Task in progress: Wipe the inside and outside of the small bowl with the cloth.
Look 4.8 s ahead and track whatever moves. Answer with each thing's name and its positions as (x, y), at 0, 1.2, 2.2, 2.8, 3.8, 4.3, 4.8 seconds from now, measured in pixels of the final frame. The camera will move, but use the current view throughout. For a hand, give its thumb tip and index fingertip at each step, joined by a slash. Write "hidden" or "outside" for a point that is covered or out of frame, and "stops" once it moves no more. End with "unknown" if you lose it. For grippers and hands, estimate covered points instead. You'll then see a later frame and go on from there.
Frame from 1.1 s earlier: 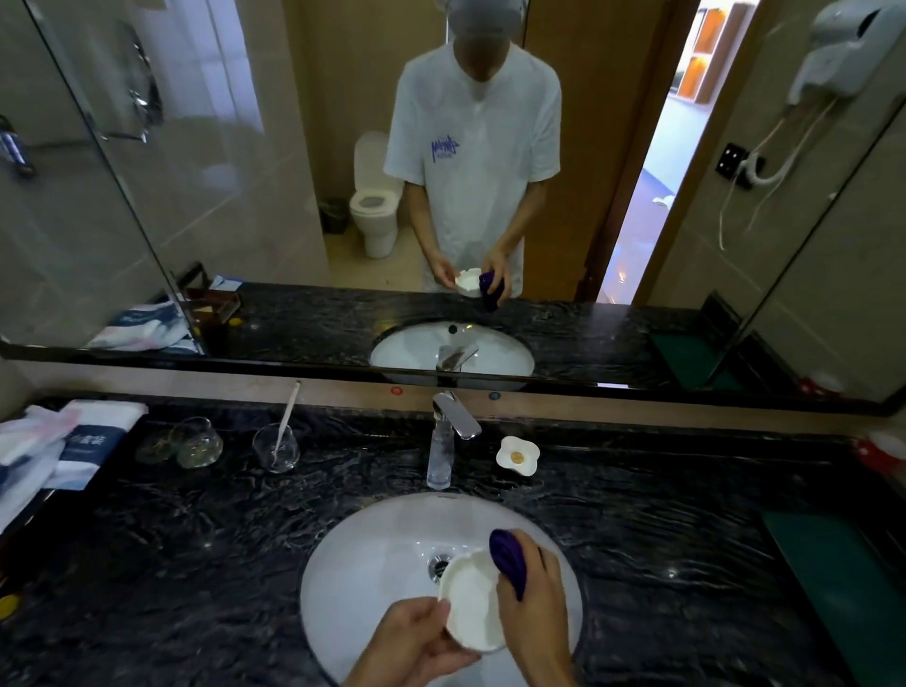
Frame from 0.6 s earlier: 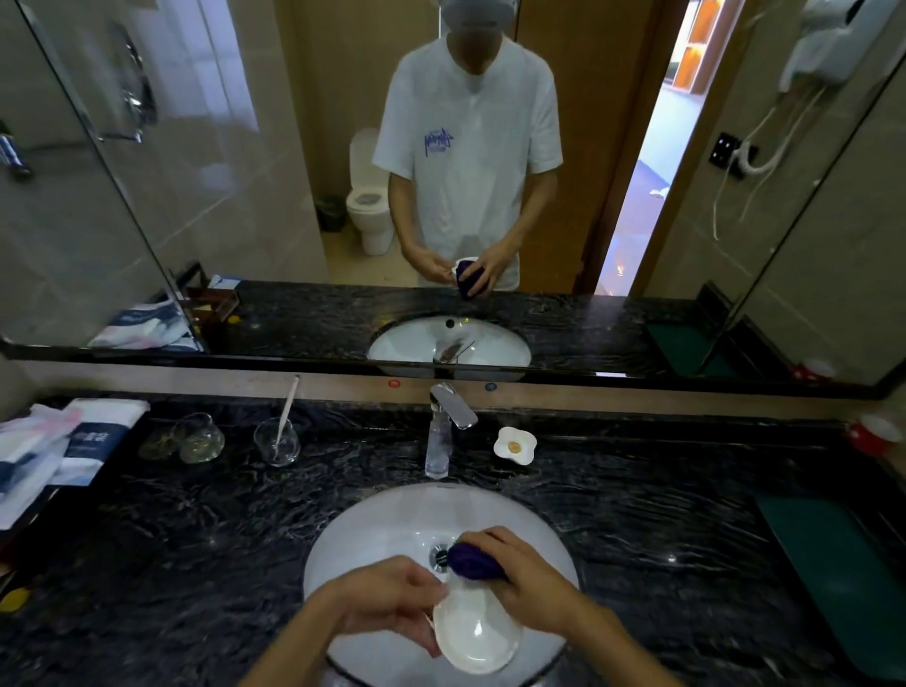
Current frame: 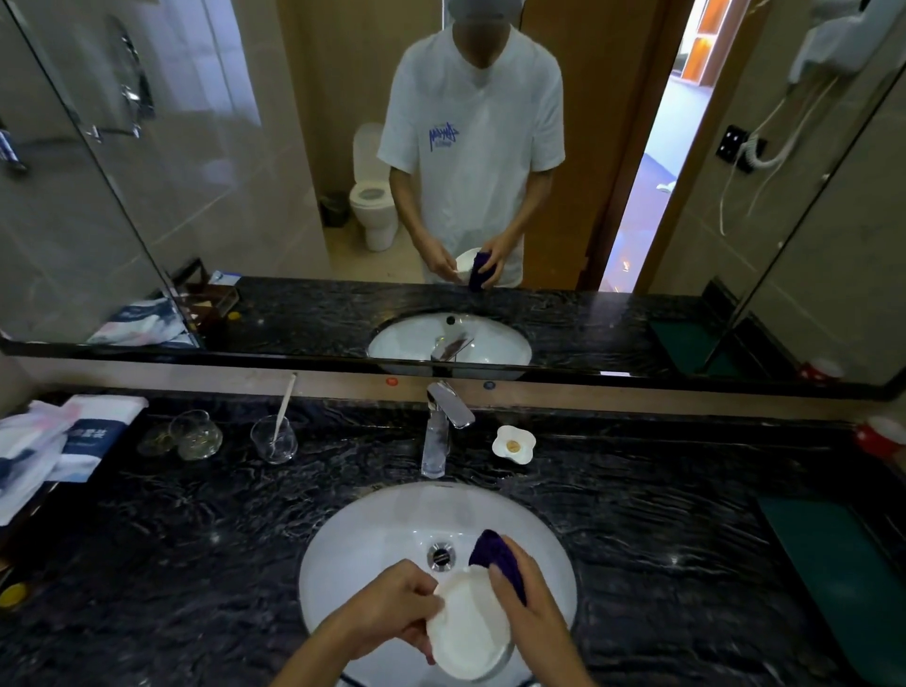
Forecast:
small white bowl: (470, 623) (457, 561) (450, 595) (451, 608) (469, 613) (498, 590) (501, 591)
purple cloth: (497, 562) (488, 623) (441, 587) (448, 610) (542, 636) (714, 546) (685, 566)
left hand: (440, 608)/(439, 629) (420, 569)/(437, 576) (449, 590)/(466, 594) (438, 587)/(454, 608) (450, 594)/(465, 616) (477, 581)/(490, 597) (476, 588)/(494, 598)
right hand: (485, 567)/(490, 537) (491, 564)/(458, 559) (435, 612)/(427, 565) (468, 624)/(440, 581) (545, 600)/(528, 602) (708, 567)/(724, 554) (644, 584)/(674, 604)

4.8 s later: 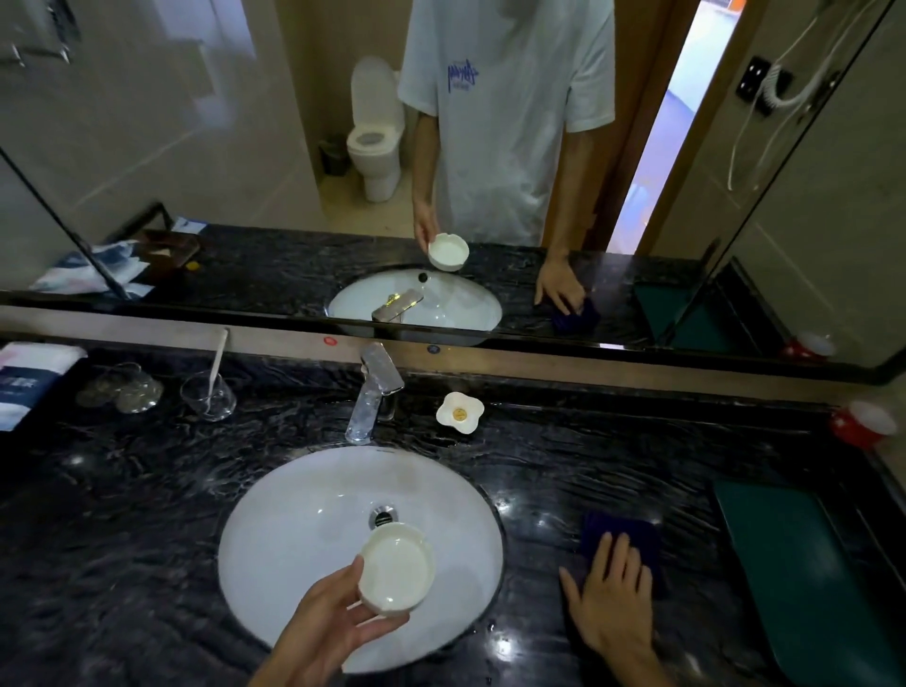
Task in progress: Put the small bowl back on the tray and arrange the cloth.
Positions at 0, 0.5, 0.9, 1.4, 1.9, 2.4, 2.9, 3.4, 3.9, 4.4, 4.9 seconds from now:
small white bowl: (396, 569) (399, 570) (423, 586) (634, 601) (859, 610) (821, 583) stops
left hand: (369, 565)/(392, 575) (368, 562)/(390, 571) (387, 570)/(412, 579) (589, 577)/(603, 576) (815, 596)/(822, 588) (788, 575)/(781, 567) (792, 584)/(780, 581) (611, 516)/(601, 526) (617, 533)/(610, 545) (627, 534)/(623, 538) (648, 586)/(635, 542)
right hand: (567, 566)/(603, 586) (524, 540)/(517, 539) (452, 604)/(457, 563) (665, 631)/(662, 592) outside/(895, 621) (867, 603)/(856, 591) (854, 600)/(849, 591) (742, 551)/(747, 562) (652, 544)/(674, 561) (654, 539)/(674, 564) (665, 571)/(651, 533)

